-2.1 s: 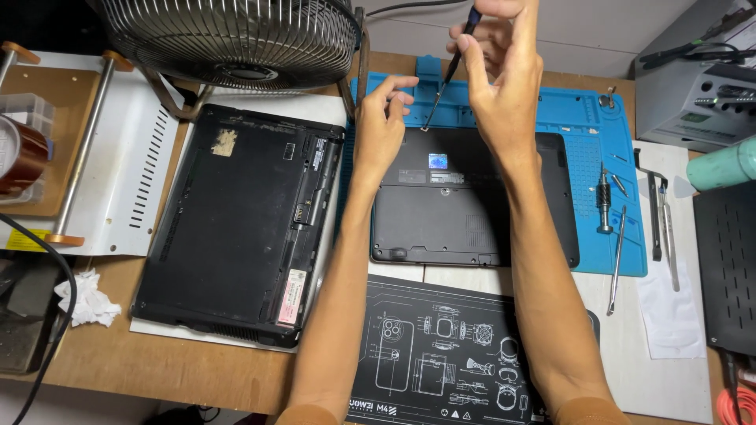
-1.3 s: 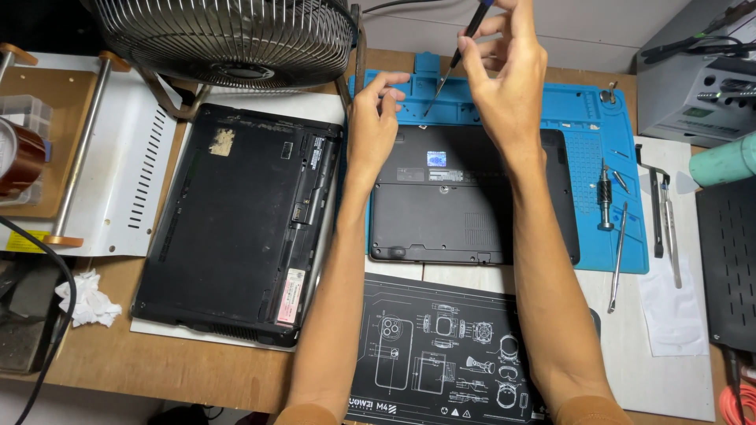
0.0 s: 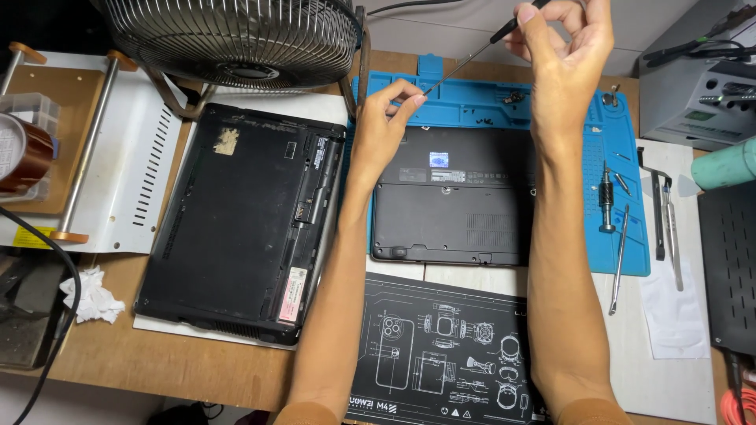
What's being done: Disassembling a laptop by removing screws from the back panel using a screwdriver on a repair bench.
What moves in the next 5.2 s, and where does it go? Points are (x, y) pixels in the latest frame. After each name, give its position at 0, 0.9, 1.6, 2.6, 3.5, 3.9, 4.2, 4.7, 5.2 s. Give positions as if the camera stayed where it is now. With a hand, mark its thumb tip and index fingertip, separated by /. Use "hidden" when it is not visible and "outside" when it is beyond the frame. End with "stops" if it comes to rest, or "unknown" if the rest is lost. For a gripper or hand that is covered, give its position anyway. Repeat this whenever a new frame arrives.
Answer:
blue and black handled screwdriver: (496, 37) (494, 36) (455, 43) (402, 64) (399, 65) (404, 71) stops
left hand: (421, 95)/(423, 107) (419, 93)/(423, 107) (409, 79)/(423, 81) (392, 71)/(400, 83) stops
right hand: (526, 7)/outside (524, 6)/(539, 12) (470, 23)/outside (403, 60)/(423, 26) (405, 62)/(415, 31) (399, 60)/(423, 37) (404, 58)/(426, 34) (412, 57)/(418, 30) (400, 60)/(422, 39)

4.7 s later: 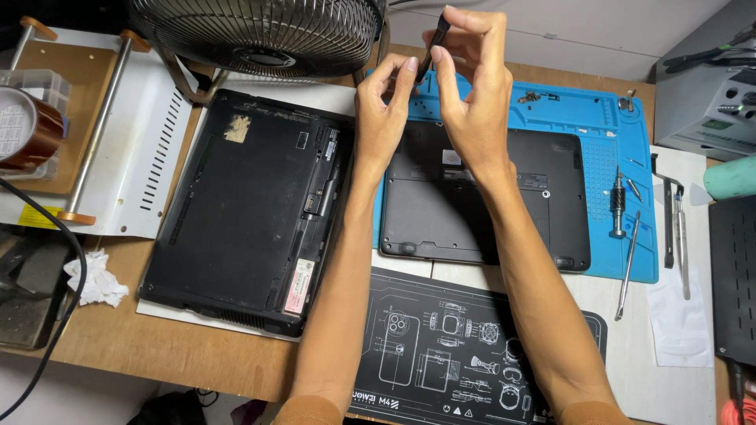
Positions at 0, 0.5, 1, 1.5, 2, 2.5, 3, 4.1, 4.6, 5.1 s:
blue and black handled screwdriver: (429, 57) (429, 63) (427, 61) (428, 65) (427, 59) (426, 64) (453, 56) (471, 59) stops
right hand: (439, 50)/(449, 21) (426, 53)/(451, 31) (432, 49)/(450, 28) (423, 53)/(452, 35) (434, 50)/(445, 25) (426, 55)/(447, 33) (457, 38)/(463, 30) (477, 39)/(479, 31) stops

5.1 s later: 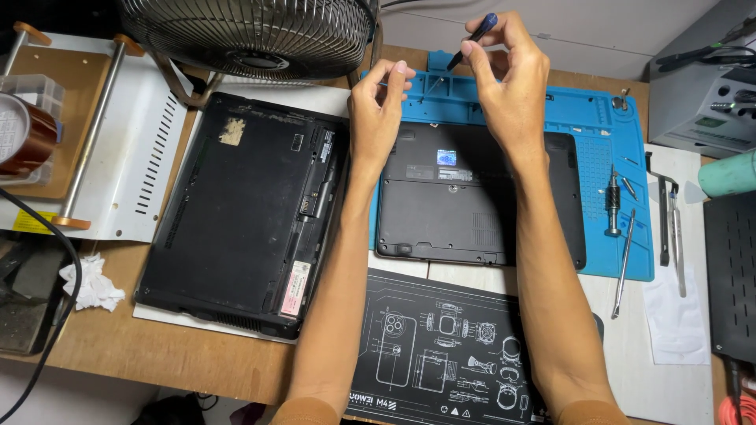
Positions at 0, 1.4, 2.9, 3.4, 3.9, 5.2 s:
blue and black handled screwdriver: (457, 58) (467, 63) (481, 61) (480, 60) (482, 61) (494, 69)
left hand: (401, 66)/(414, 82) (403, 68)/(416, 84) (412, 73)/(422, 87) (412, 72)/(422, 86) (412, 73)/(422, 86) (460, 151)/(455, 156)
right hand: (464, 41)/(467, 31) (481, 39)/(483, 31) (493, 25)/(502, 27) (490, 24)/(498, 26) (494, 23)/(500, 26) (501, 29)/(515, 34)

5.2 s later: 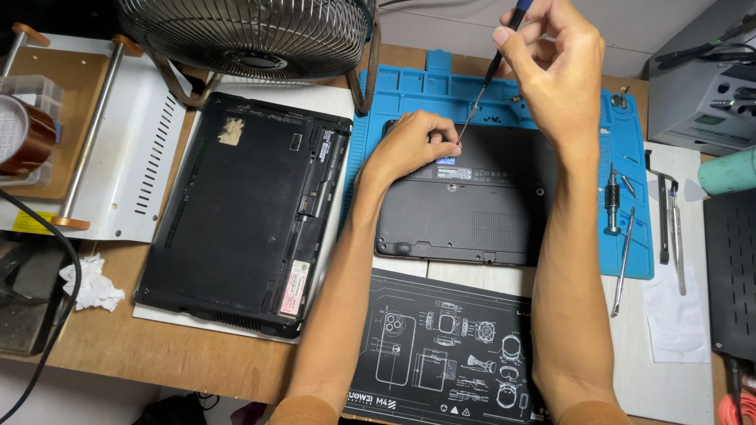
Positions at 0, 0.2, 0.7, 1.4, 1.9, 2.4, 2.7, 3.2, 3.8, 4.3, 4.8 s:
blue and black handled screwdriver: (493, 68) (491, 69) (492, 67) (563, 70) (675, 143) (628, 146) (619, 149) (599, 198) (616, 190) (618, 184) (614, 179)
left hand: (459, 150)/(454, 156) (458, 151)/(453, 157) (456, 154)/(450, 156) (453, 140)/(460, 141) (452, 134)/(455, 137) stops
right hand: (499, 29)/(513, 34) (498, 29)/(510, 35) (499, 27)/(517, 36) (585, 21)/(612, 41) (705, 116)/(714, 108) (649, 126)/(657, 120) (639, 133)/(644, 123) (610, 213)/(601, 201) (624, 201)/(623, 191) (624, 193)/(622, 180) (620, 185)/(622, 173)

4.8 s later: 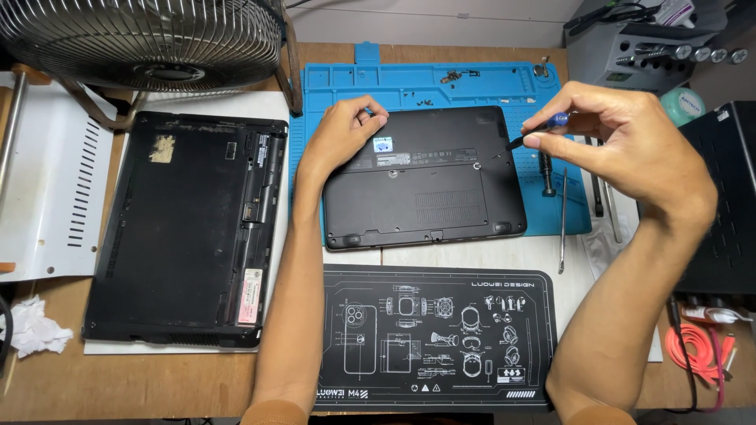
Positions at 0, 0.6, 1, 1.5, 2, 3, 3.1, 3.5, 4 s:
blue and black handled screwdriver: (521, 141) (554, 74) (550, 73) (448, 100) (443, 95) (445, 97) (451, 98) (423, 184) (414, 190)
left hand: (382, 120)/(384, 128) (382, 120)/(384, 127) (381, 119)/(383, 127) (382, 129)/(387, 136) (392, 139)/(394, 133) (390, 135)/(392, 139) (389, 137)/(392, 141) (394, 138)/(397, 134) (393, 136)/(396, 132)
right hand: (527, 145)/(527, 134) (577, 54)/(579, 44) (571, 50)/(576, 42) (464, 89)/(461, 79) (463, 84)/(459, 74) (461, 85)/(460, 75) (466, 84)/(465, 75) (429, 178)/(423, 167) (414, 185)/(410, 176)

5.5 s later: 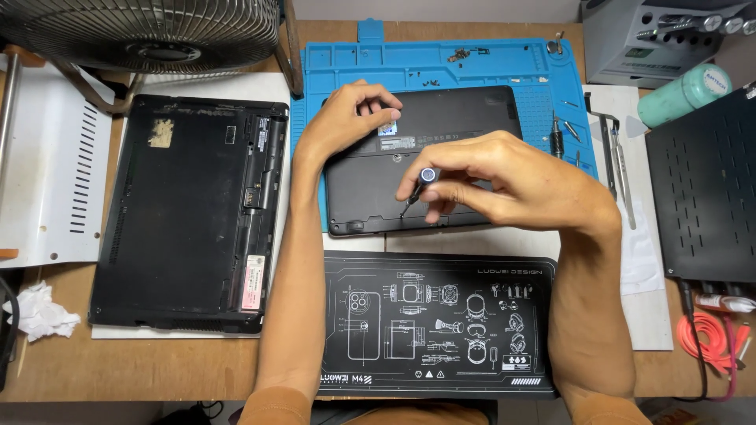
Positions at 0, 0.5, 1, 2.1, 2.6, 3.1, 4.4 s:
right hand: (424, 192)/(401, 202) (427, 198)/(405, 182) (422, 214)/(398, 204) (418, 202)/(398, 190) (422, 200)/(406, 193) (419, 198)/(402, 194) (418, 189)/(403, 188)

